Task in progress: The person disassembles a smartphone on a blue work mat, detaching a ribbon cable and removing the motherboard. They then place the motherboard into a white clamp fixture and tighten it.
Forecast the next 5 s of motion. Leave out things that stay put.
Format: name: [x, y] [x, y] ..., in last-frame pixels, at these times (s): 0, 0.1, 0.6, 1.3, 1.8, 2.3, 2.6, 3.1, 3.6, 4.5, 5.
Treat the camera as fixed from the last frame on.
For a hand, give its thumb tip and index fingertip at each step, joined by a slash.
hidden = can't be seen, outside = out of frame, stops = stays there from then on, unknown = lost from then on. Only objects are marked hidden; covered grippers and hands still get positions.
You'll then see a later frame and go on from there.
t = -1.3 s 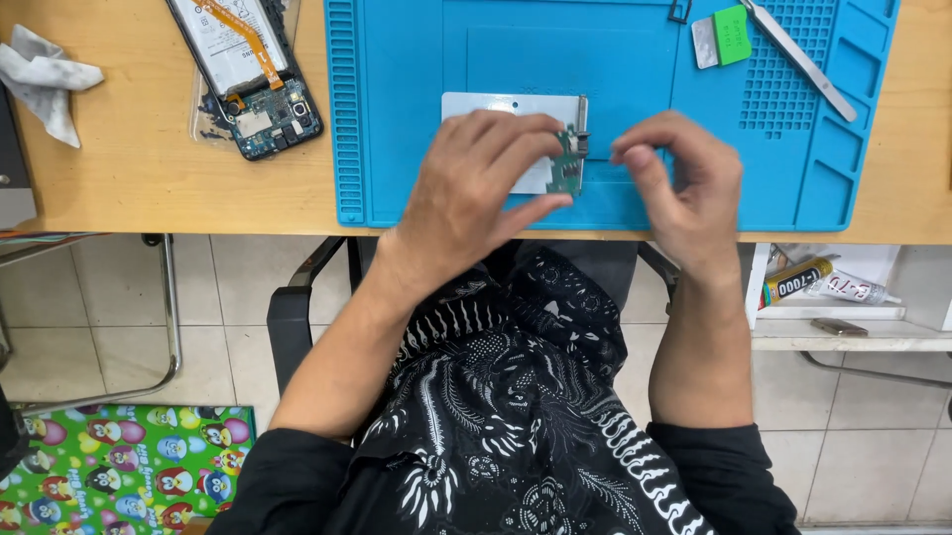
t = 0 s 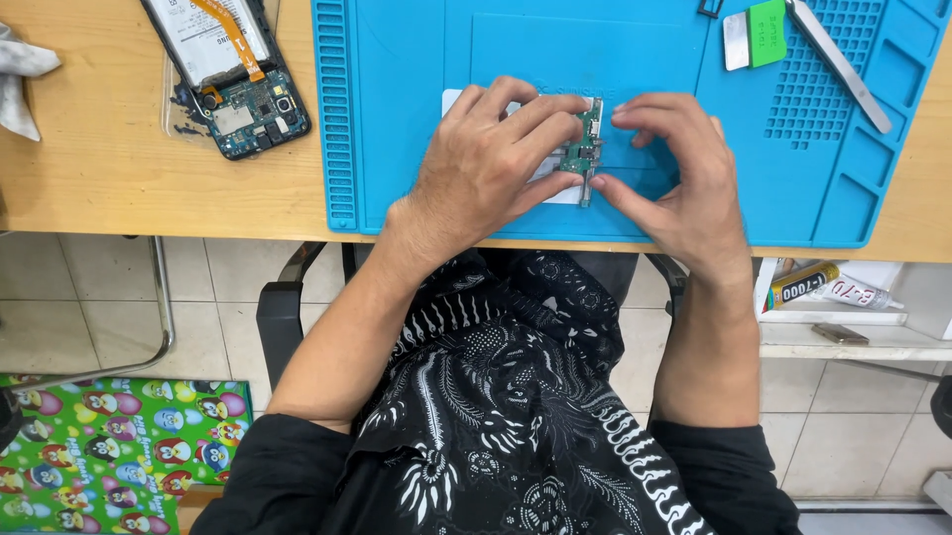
small green circuit board: [582, 144] [583, 144] [581, 145] [583, 145] [596, 140] [594, 144] [553, 100] [510, 105] [537, 97] [491, 137] [490, 136]
white clamp fixture with spring: [521, 147] [521, 147] [525, 149] [524, 149] [531, 158] [532, 167] [527, 163] [540, 162] [551, 154] [533, 163] [535, 160]
left hand: [590, 175]/[563, 140] [587, 173]/[559, 142] [583, 179]/[570, 132] [552, 148]/[550, 140] [559, 170]/[562, 154] [549, 189]/[557, 131] [553, 247]/[553, 176] [500, 174]/[506, 144] [552, 115]/[544, 66] [519, 146]/[491, 110] [525, 156]/[500, 106]
right hand: [591, 173]/[614, 128] [586, 176]/[611, 113] [588, 168]/[611, 94] [587, 166]/[608, 98] [584, 153]/[618, 69] [581, 143]/[615, 54] [557, 116]/[519, 23] [521, 117]/[486, 73] [549, 239]/[579, 179] [571, 192]/[561, 185] [573, 194]/[557, 177]

